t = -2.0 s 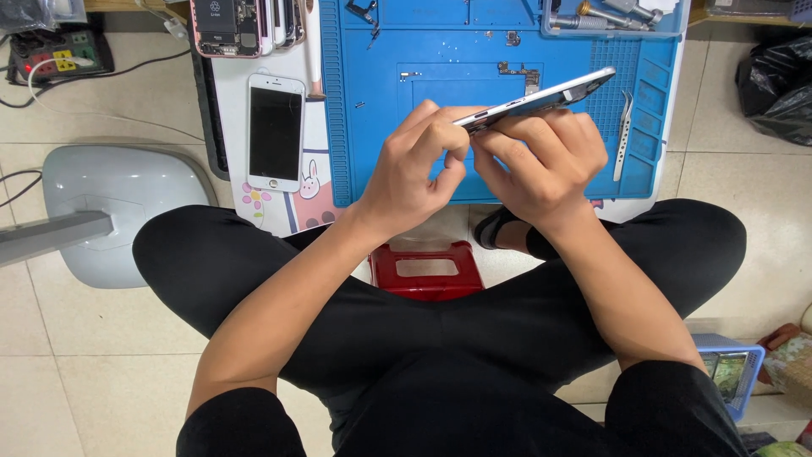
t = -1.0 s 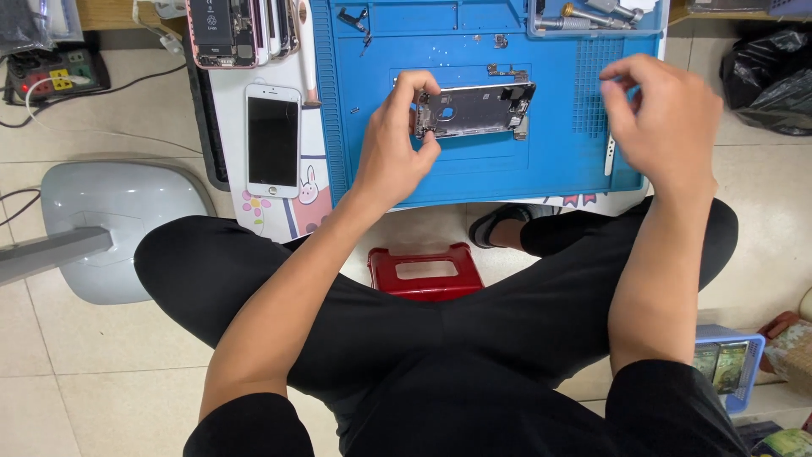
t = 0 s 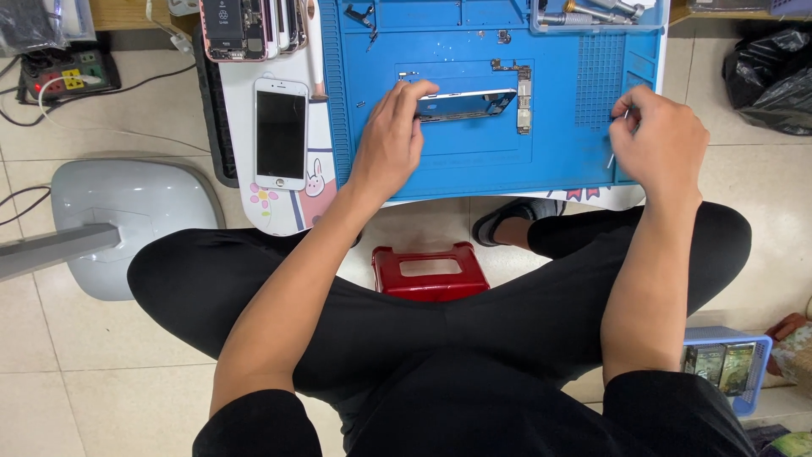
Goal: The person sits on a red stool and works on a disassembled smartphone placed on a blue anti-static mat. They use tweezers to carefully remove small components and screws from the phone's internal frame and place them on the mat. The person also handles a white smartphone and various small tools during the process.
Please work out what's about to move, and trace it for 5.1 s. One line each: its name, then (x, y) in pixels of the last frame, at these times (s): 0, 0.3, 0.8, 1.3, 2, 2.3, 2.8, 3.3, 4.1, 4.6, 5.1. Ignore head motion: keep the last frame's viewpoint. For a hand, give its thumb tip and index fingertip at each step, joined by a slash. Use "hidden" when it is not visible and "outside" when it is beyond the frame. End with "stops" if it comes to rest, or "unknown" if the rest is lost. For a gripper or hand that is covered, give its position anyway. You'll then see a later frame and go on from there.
curved metal tweezers: (620, 133) (595, 111) (679, 67) (653, 74) (630, 73) (630, 73) (632, 74) (629, 75) (627, 74) (587, 84) (512, 106)
left hand: (414, 121)/(434, 91) (414, 121)/(433, 91) (417, 123)/(432, 91) (417, 123)/(432, 88) (417, 123)/(433, 85) (418, 122)/(434, 85) (418, 124)/(434, 84) (418, 123)/(434, 85) (418, 122)/(435, 86) (449, 112)/(433, 102) (444, 104)/(459, 102)
right hand: (630, 122)/(614, 113) (618, 112)/(596, 95) (653, 65)/(636, 67) (619, 73)/(621, 68) (604, 74)/(599, 77) (601, 77)/(598, 79) (603, 77)/(599, 78) (601, 77)/(598, 78) (599, 76)/(596, 79) (551, 88)/(550, 86) (492, 112)/(491, 109)

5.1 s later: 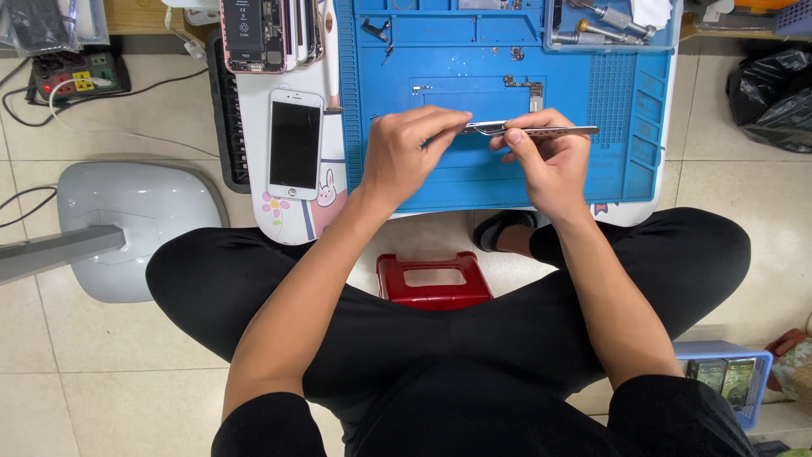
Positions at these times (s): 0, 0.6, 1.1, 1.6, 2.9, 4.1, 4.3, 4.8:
curved metal tweezers: (535, 131) (534, 132) (528, 155) (520, 157) (476, 141) (478, 139) (479, 140) (620, 77)
left hand: (459, 121)/(475, 119) (464, 127)/(477, 129) (465, 121)/(473, 118) (465, 122)/(472, 119) (424, 136)/(448, 111) (424, 133)/(446, 114) (423, 133)/(445, 114) (424, 135)/(450, 105)
right hand: (506, 129)/(505, 126) (505, 131)/(503, 127) (500, 136)/(496, 138) (490, 137)/(483, 142) (459, 135)/(454, 135) (458, 137)/(456, 134) (460, 137)/(457, 134) (605, 102)/(618, 68)

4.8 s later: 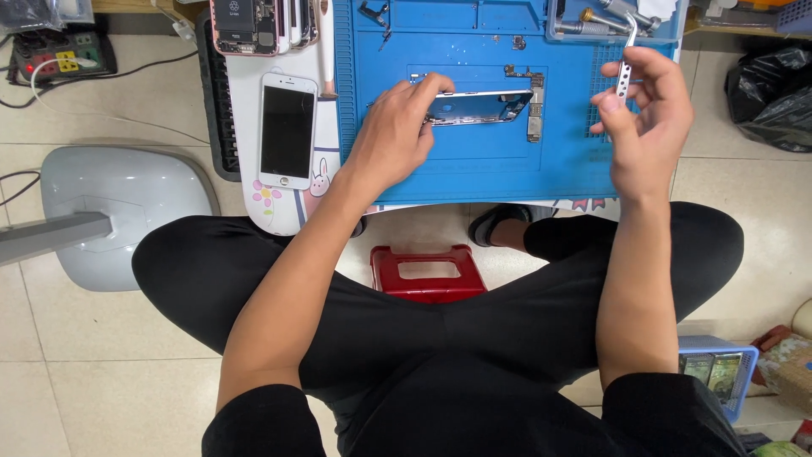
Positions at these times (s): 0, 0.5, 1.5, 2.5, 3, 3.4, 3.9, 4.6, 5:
silver phone rear housing: (476, 108) (478, 110) (480, 107) (442, 106) (441, 107) (439, 108) (436, 108) stops
curved metal tweezers: (625, 69) (571, 104) (563, 116) stops
silver precision screwdriver: (620, 9) (620, 9) (621, 20) (466, 88) (463, 86) (461, 87) (456, 88) hidden hidden
left hand: (421, 125)/(448, 94) (423, 123)/(445, 84) (423, 122)/(444, 87) (422, 122)/(441, 89) (424, 121)/(440, 91) (423, 121)/(440, 92) (419, 122)/(433, 92) stops
right hand: (608, 94)/(623, 59) (567, 115)/(574, 103) (586, 42)/(599, 23) (450, 91)/(460, 89) (449, 85)/(460, 90) (448, 85)/(457, 89) (443, 86)/(445, 81) (429, 76)/(444, 80) (431, 80)/(432, 79)

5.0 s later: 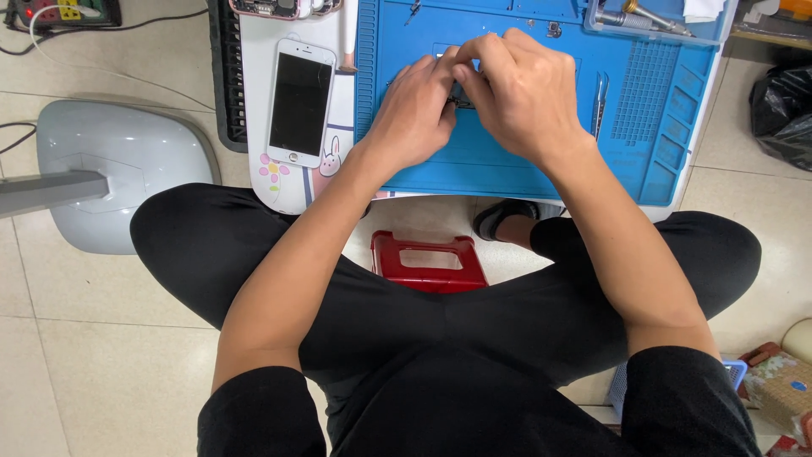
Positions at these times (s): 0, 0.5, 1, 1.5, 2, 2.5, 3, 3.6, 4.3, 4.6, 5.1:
silver phone rear housing: (461, 96) (462, 96) (460, 96) (460, 96) (510, 79) (539, 95) (543, 111) (538, 118) (529, 117) (522, 116) (528, 106)
silver precision screwdriver: hidden hidden hidden hidden (607, 84) (521, 156) (521, 162) (515, 159) (509, 154) (499, 155) (519, 148)
left hand: (446, 103)/(463, 67) (442, 104)/(467, 68) (440, 104)/(458, 83) (439, 105)/(460, 78) (460, 89)/(480, 38) (485, 110)/(498, 59) (498, 118)/(522, 64) (494, 113)/(510, 72) (483, 113)/(497, 75) (477, 112)/(492, 74) (484, 104)/(498, 61)
right hand: (466, 60)/(468, 58) (477, 64)/(466, 60) (471, 57)/(459, 63) (471, 59)/(461, 62) (622, 59)/(604, 67) (495, 126)/(501, 129) (504, 135)/(506, 145) (504, 141)/(503, 150) (494, 141)/(496, 150) (490, 133)/(493, 143) (506, 130)/(506, 138)

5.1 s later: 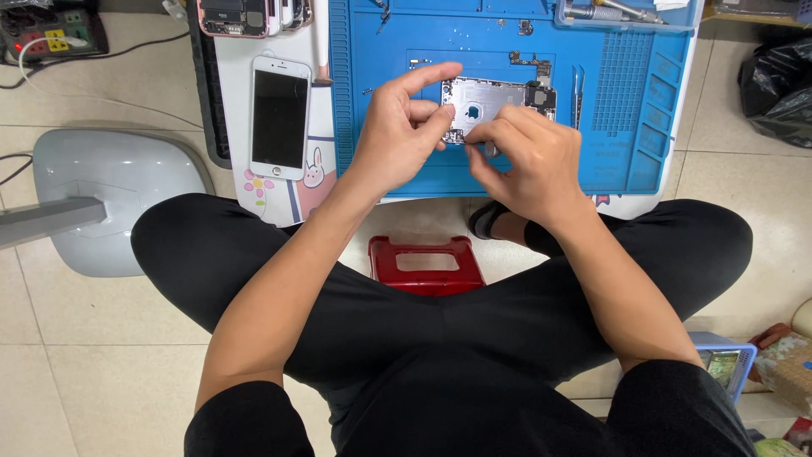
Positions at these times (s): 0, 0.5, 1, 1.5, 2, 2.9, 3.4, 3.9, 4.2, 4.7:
silver phone rear housing: (496, 107) (514, 92) (523, 107) (519, 108) (509, 119) (476, 96) (473, 100) stops
silver precision screwdriver: (490, 149) (511, 144) (499, 160) (493, 158) (671, 77) outside outside outside outside outside
left hand: (453, 108)/(463, 65) (460, 99)/(473, 57) (468, 113)/(489, 69) (464, 110)/(483, 71) (459, 127)/(468, 88) (432, 96)/(437, 67) (444, 132)/(439, 65) (442, 132)/(440, 74) (442, 132)/(440, 76) (438, 135)/(445, 79)
right hand: (476, 132)/(476, 140) (495, 116)/(495, 128) (473, 131)/(476, 142) (472, 142)/(473, 143) (738, 27)/(681, 32) outside outside outside outside (573, 120)/(587, 124)

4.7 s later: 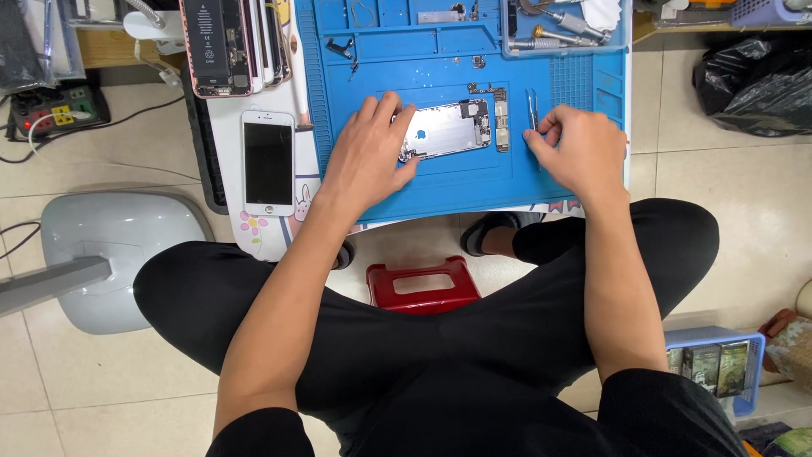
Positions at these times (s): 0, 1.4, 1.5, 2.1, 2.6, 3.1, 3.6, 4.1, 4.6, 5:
curved metal tweezers: (534, 121) (604, 82) (603, 80) (600, 82) (565, 96) (495, 119) (507, 143) (505, 138) (508, 130) (508, 131)
left hand: (412, 161)/(411, 113) (417, 159)/(407, 113) (417, 159)/(407, 114) (417, 160)/(407, 113) (426, 155)/(417, 109) (431, 130)/(437, 134) (439, 119)/(442, 112) (444, 125)/(446, 118) (444, 136)/(451, 129) (443, 138)/(453, 132)
right hand: (531, 135)/(544, 138) (576, 76)/(577, 87) (575, 76)/(576, 89) (571, 77)/(572, 94) (533, 94)/(529, 101) (473, 117)/(470, 126) (468, 131)/(477, 127) (472, 130)/(479, 128) (478, 124)/(477, 127) (476, 124)/(475, 129)

